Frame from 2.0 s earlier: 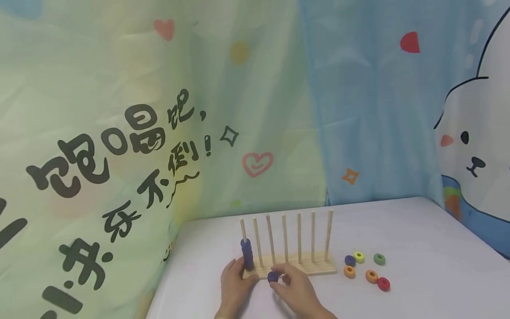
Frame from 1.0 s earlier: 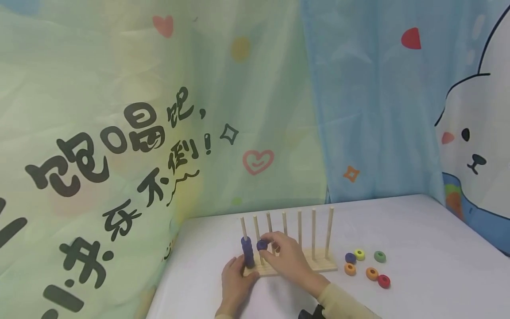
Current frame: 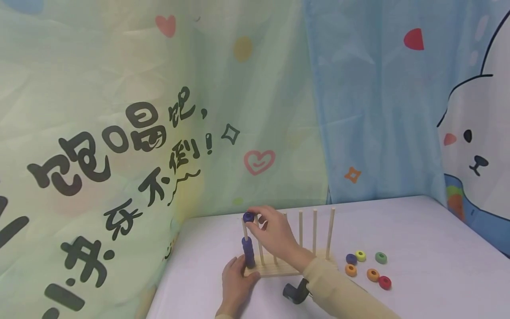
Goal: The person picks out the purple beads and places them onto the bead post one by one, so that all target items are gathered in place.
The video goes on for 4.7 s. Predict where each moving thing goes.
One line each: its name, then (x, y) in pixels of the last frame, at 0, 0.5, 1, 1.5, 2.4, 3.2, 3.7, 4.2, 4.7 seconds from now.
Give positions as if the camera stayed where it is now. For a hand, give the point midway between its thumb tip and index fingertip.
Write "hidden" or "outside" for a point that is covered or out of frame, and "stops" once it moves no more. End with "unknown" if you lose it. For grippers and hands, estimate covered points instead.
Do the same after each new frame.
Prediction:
purple bead: (249, 217) (245, 214) (244, 217) (246, 236) stops
right hand: (254, 216) (250, 213) (247, 214) (250, 219) (271, 227) (293, 254) (312, 255) (323, 254) (336, 253)

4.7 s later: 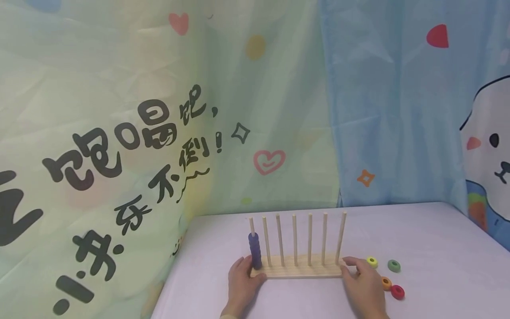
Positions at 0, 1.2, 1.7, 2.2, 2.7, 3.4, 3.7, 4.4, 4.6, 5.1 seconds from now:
purple bead: hidden (359, 265) (357, 266) (356, 266) (349, 265) (331, 269) (321, 275) (306, 277) (302, 276) (292, 263)
right hand: (346, 259) (360, 263) (358, 264) (357, 263) (351, 260) (332, 265) (323, 270) (309, 273) (305, 271) (296, 260)

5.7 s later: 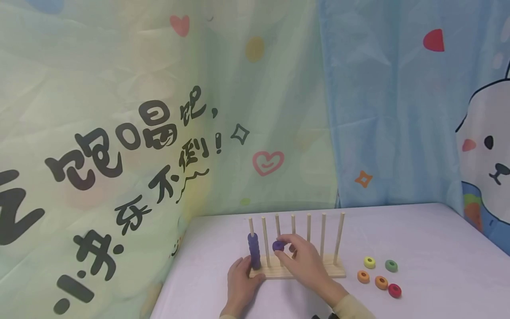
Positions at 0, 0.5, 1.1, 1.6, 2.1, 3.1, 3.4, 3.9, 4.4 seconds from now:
purple bead: (278, 245) (269, 237) (257, 220) (253, 215) (250, 217) (252, 231) stops
right hand: (282, 244) (272, 235) (263, 218) (259, 213) (255, 215) (275, 247) (297, 274) (309, 279) (311, 279)

